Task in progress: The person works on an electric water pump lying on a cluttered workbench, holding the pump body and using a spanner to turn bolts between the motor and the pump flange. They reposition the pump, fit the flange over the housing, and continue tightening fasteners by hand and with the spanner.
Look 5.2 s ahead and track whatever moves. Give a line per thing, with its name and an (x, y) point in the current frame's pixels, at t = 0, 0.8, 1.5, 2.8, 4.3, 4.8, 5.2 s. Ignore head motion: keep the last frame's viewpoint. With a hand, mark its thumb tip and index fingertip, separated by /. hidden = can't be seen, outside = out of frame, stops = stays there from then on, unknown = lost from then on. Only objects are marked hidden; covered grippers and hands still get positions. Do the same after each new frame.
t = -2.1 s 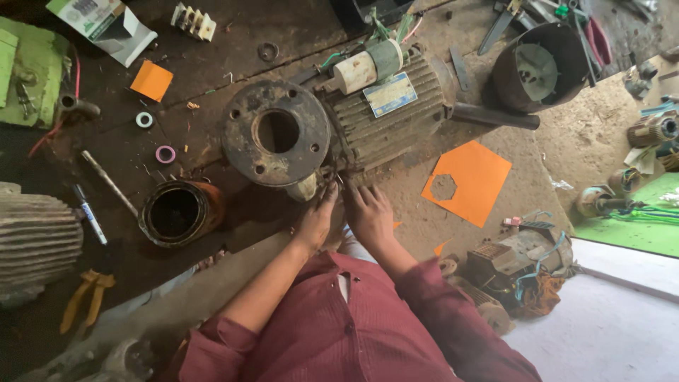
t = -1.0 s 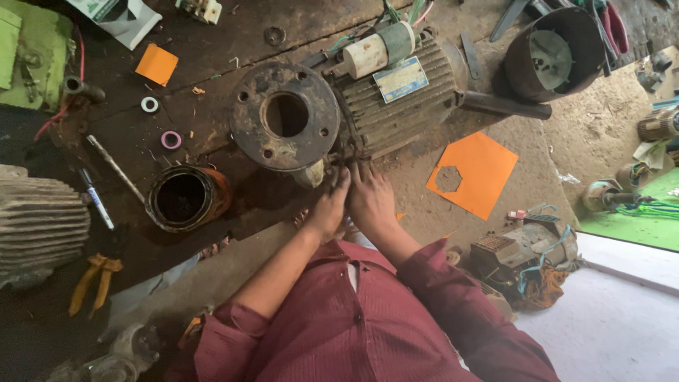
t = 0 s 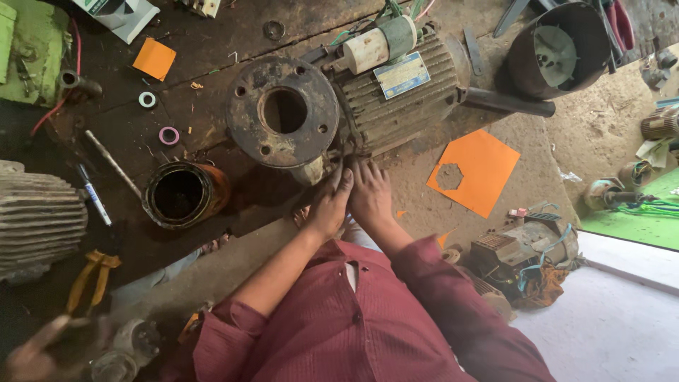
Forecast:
left hand: (347, 175)/(343, 160) (347, 194)/(345, 166) (350, 187)/(348, 162) (341, 174)/(341, 165) stops

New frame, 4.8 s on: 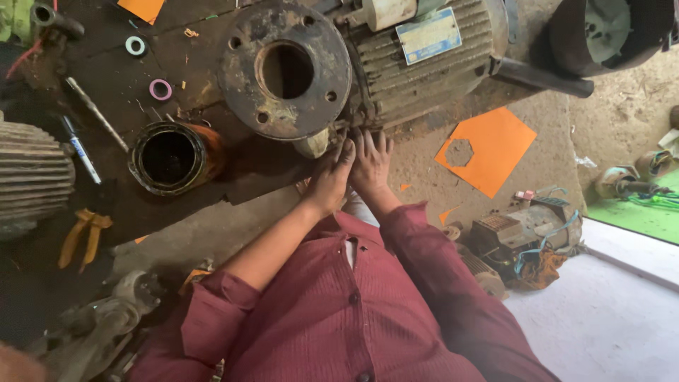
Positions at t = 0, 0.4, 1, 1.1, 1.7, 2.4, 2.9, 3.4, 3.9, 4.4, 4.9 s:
small metal spanner: hidden hidden hidden hidden hidden (385, 146) (380, 149) (371, 139) (361, 135) (359, 135) (355, 127)
left hand: (347, 151)/(351, 134) (351, 149)/(355, 138) (351, 147)/(352, 129) (349, 149)/(351, 129) (350, 145)/(352, 132) (347, 126)/(350, 124) (352, 120)/(347, 110) (349, 125)/(352, 120) (356, 146)/(354, 125) (351, 144)/(350, 127) (354, 140)/(352, 124)
right hand: (348, 146)/(354, 124) (356, 149)/(362, 135) (352, 145)/(357, 125) (352, 149)/(355, 126) (358, 138)/(367, 143) (386, 160)/(387, 145) (396, 163)/(395, 154) (386, 154)/(383, 140) (375, 146)/(370, 133) (373, 153)/(371, 142) (362, 148)/(362, 125)

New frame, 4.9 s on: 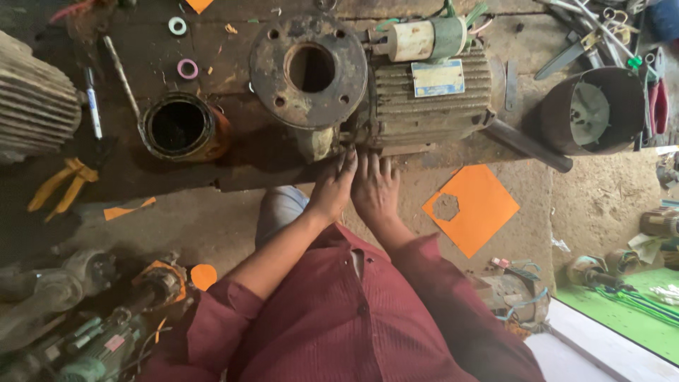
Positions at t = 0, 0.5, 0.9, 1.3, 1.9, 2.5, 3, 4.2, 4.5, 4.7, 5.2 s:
right hand: (357, 172)/(362, 151) (360, 165)/(362, 160) (355, 178)/(356, 154) (357, 170)/(363, 148) (360, 165)/(364, 161) (357, 164)/(363, 162) (359, 182)/(360, 152) (359, 161)/(360, 168) (357, 170)/(360, 158) (354, 178)/(360, 152) (357, 173)/(361, 162)

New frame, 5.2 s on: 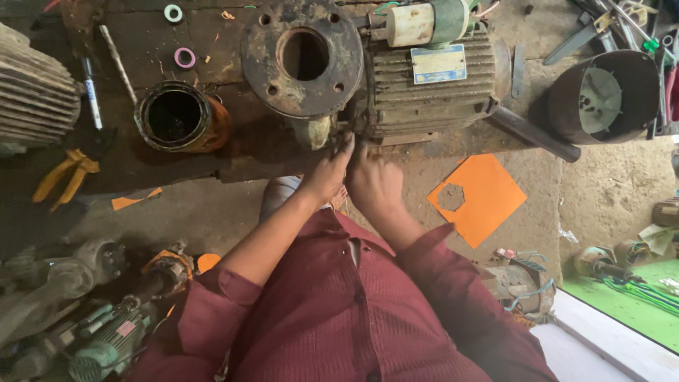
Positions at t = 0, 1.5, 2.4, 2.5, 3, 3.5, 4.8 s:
left hand: (349, 145)/(352, 150) (345, 150)/(349, 137) (346, 149)/(351, 131) (345, 146)/(350, 136) (346, 145)/(350, 149) (347, 148)/(352, 140) (345, 141)/(350, 135)
right hand: (357, 162)/(362, 152) (357, 149)/(362, 152) (354, 144)/(360, 153) (355, 149)/(363, 154) (358, 164)/(360, 151) (352, 159)/(356, 134) (358, 159)/(363, 153)

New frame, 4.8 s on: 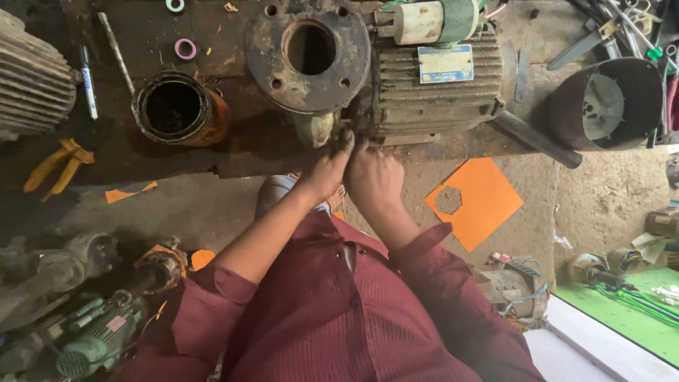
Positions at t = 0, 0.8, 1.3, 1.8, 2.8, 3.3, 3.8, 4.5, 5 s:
small metal spanner: hidden hidden hidden (359, 141) hidden hidden hidden hidden (353, 153)
left hand: (346, 140)/(351, 134) (351, 138)/(357, 141) (353, 147)/(359, 141) (354, 152)/(358, 137) (355, 151)/(357, 143) (352, 157)/(349, 145) (355, 155)/(362, 145) (366, 189)/(356, 153) (357, 184)/(350, 146)
right hand: (358, 159)/(364, 153) (356, 154)/(362, 149) (363, 158)/(365, 157) (360, 162)/(364, 145) (352, 158)/(359, 149) (349, 159)/(356, 146) (358, 152)/(365, 149) (353, 167)/(360, 158) (346, 168)/(358, 152)

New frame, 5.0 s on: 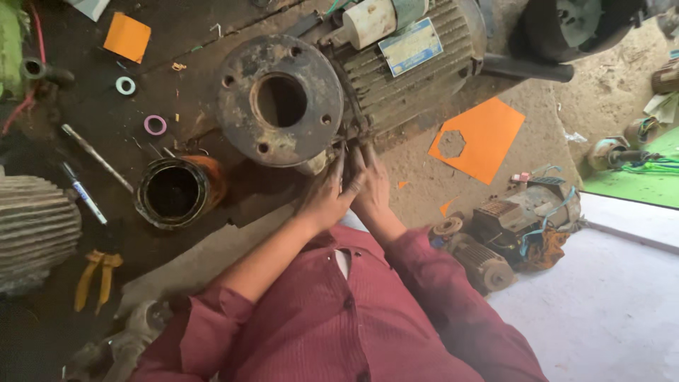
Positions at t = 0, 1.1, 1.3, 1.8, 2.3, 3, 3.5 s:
left hand: (362, 179)/(340, 144) (362, 155)/(363, 139) (378, 160)/(365, 141) (382, 173)/(352, 142) (383, 184)/(346, 148) (373, 172)/(343, 135) (364, 152)/(353, 129)
right hand: (345, 166)/(350, 146) (354, 161)/(364, 153) (353, 159)/(359, 151) (352, 166)/(358, 161) (350, 169)/(358, 166) (349, 164)/(356, 147) (342, 160)/(348, 141)

